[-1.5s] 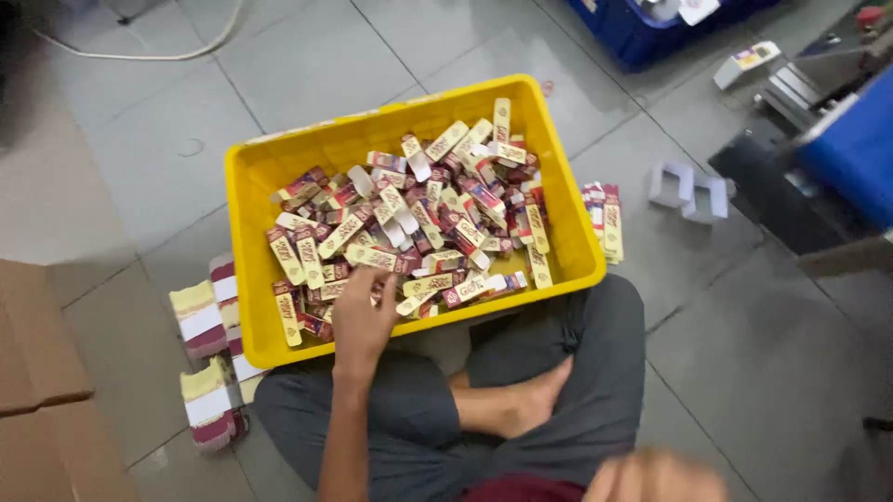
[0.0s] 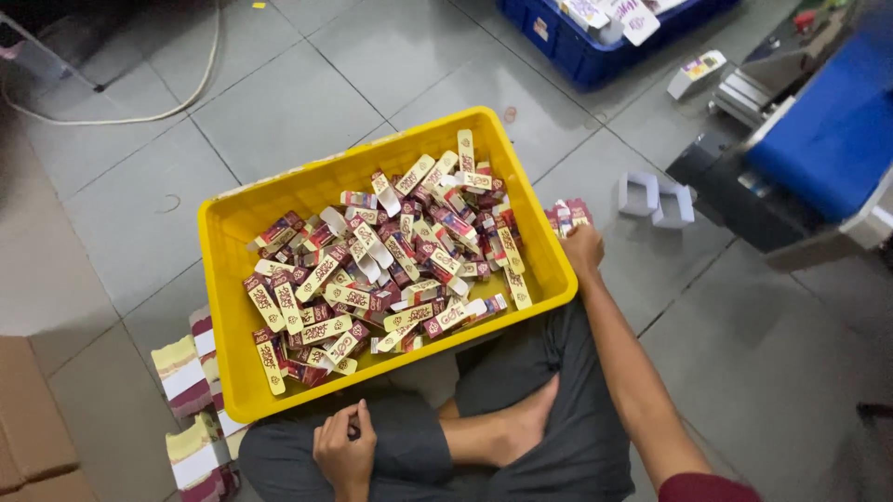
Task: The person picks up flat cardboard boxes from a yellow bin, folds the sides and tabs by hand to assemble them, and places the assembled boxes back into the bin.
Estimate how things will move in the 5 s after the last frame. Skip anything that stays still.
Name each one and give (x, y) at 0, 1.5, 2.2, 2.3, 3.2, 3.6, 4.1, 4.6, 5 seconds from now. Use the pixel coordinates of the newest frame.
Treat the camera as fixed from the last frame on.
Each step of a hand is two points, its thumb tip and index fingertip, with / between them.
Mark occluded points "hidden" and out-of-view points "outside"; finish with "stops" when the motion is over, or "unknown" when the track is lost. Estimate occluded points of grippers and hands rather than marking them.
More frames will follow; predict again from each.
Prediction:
maroon and cream cardboard box: hidden hidden hidden hidden (565, 167) (397, 181) (380, 193) (375, 198) (373, 196)
left hand: (358, 408)/(359, 413) (355, 406)/(356, 413) (357, 406)/(359, 412) (357, 406)/(360, 411) (364, 348)/(365, 341) (396, 214)/(390, 197) (403, 216)/(374, 186) (396, 226)/(385, 205) (371, 210)/(379, 230)
right hand: (546, 230)/(560, 236) (546, 232)/(553, 239) (541, 234)/(544, 239) (543, 233)/(546, 238) (571, 182)/(569, 171) (399, 190)/(405, 190) (374, 215)/(379, 186) (375, 218)/(382, 196) (382, 195)/(380, 188)

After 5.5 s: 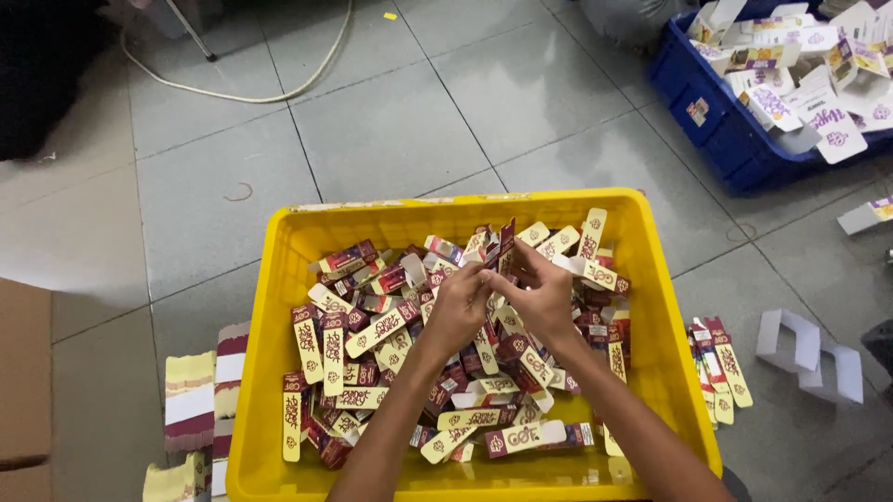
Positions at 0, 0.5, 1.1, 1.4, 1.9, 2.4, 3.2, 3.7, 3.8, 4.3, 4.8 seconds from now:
maroon and cream cardboard box: (500, 255) (506, 259) (498, 266) (493, 272) (492, 283) (490, 274) (482, 276) (479, 279) (480, 280) (479, 278) (470, 268)
left hand: (493, 279)/(502, 287) (502, 285)/(507, 294) (496, 289)/(494, 247) (503, 310)/(500, 240) (509, 331)/(504, 261) (508, 293)/(496, 242) (490, 292)/(469, 269) (481, 300)/(466, 276) (482, 301)/(468, 275) (484, 304)/(466, 277) (478, 274)/(469, 262)
right hand: (490, 272)/(509, 240) (484, 279)/(510, 244) (481, 291)/(500, 245) (480, 302)/(494, 251) (478, 316)/(488, 270) (494, 284)/(497, 251) (500, 267)/(501, 263) (499, 277)/(499, 276) (496, 282)/(493, 276) (492, 285)/(492, 280) (511, 263)/(502, 260)

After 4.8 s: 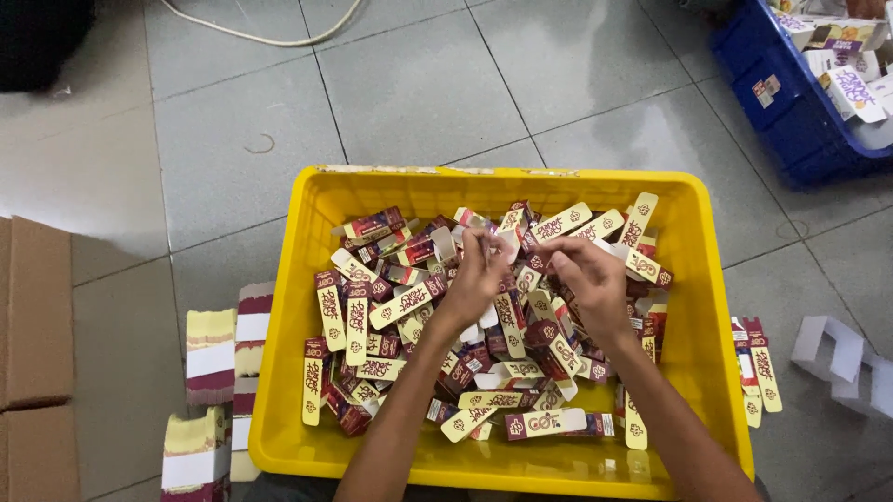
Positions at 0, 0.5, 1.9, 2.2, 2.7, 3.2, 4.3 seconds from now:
maroon and cream cardboard box: (502, 254) (510, 268) (526, 255) (529, 260) (528, 265) (525, 253) (520, 250)
left hand: (512, 261)/(502, 247) (493, 240)/(529, 256) (534, 275)/(528, 238) (541, 293)/(530, 235) (541, 300)/(527, 239) (546, 300)/(531, 232) (512, 271)/(511, 242)
right hand: (550, 252)/(539, 248) (512, 293)/(516, 303) (533, 274)/(539, 242) (527, 276)/(537, 238) (527, 277)/(533, 240) (535, 270)/(549, 224) (519, 268)/(534, 224)

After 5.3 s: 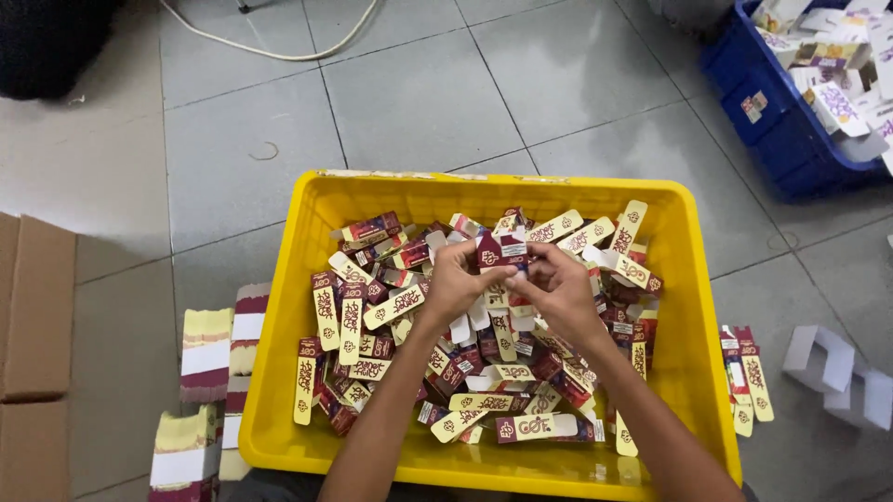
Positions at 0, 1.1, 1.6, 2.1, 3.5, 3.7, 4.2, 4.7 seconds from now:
maroon and cream cardboard box: (501, 257) (516, 252) (529, 258) (532, 260) (523, 268) (523, 273) (517, 271) (514, 271)
left hand: (511, 274)/(503, 257) (509, 261)/(507, 226) (520, 265)/(521, 230) (523, 271)/(532, 253) (514, 268)/(522, 249) (518, 272)/(531, 250) (514, 267)/(525, 250) (512, 270)/(518, 253)
right hand: (512, 284)/(519, 243) (541, 252)/(531, 232) (539, 254)/(534, 236) (538, 259)/(539, 241) (537, 265)/(532, 250) (541, 259)/(533, 252) (533, 269)/(528, 258) (525, 273)/(524, 258)

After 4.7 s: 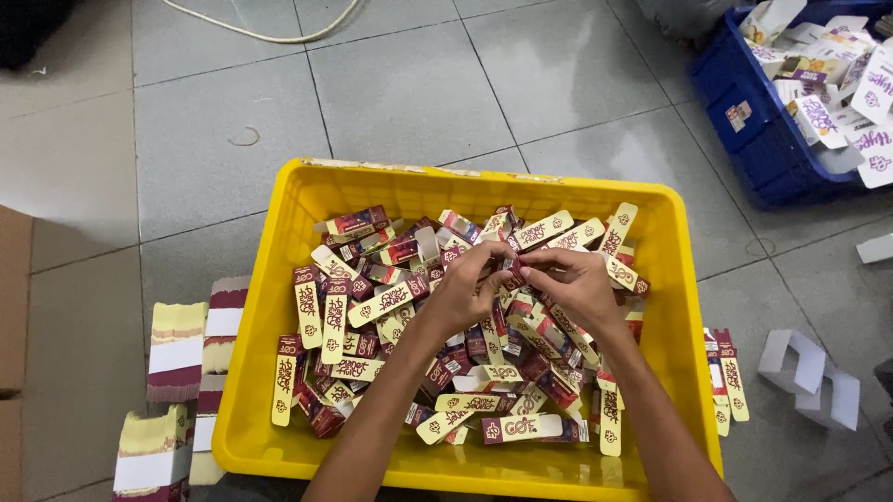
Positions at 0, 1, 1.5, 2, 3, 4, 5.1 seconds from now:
maroon and cream cardboard box: (511, 273) (512, 273) (513, 269) (511, 253) (515, 259) (504, 274) (500, 270)
left hand: (509, 273)/(515, 255) (509, 268)/(515, 257) (513, 269)/(517, 256) (515, 258)/(497, 249) (501, 254)/(495, 267) (513, 287)/(505, 293) (508, 275)/(506, 292)

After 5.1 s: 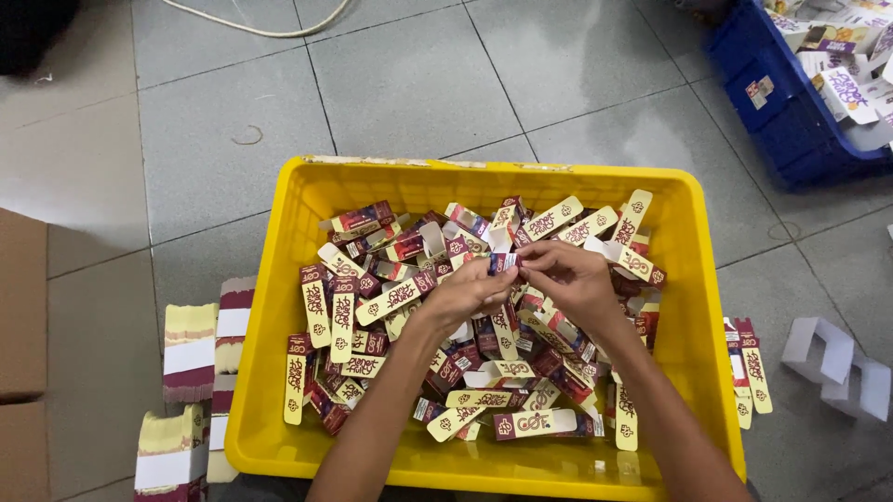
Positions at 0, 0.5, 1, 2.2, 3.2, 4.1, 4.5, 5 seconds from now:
maroon and cream cardboard box: (504, 264) (504, 268) (504, 269) (516, 267) (526, 248) hidden hidden hidden
maroon and cream cardboard box: hidden hidden hidden hidden hidden (740, 357) (815, 349) (495, 263)
left hand: (512, 268)/(511, 285) (513, 276)/(510, 286) (507, 277)/(508, 279) (515, 275)/(515, 278) (495, 244)/(490, 237) (480, 235)/(481, 256) (490, 243)/(493, 256) (510, 264)/(509, 241)
right hand: (521, 272)/(521, 269) (526, 277)/(526, 260) (527, 277)/(527, 255) (532, 271)/(524, 251) (520, 265)/(534, 236) (737, 366)/(784, 359) (763, 364)/(823, 372) (492, 299)/(508, 259)

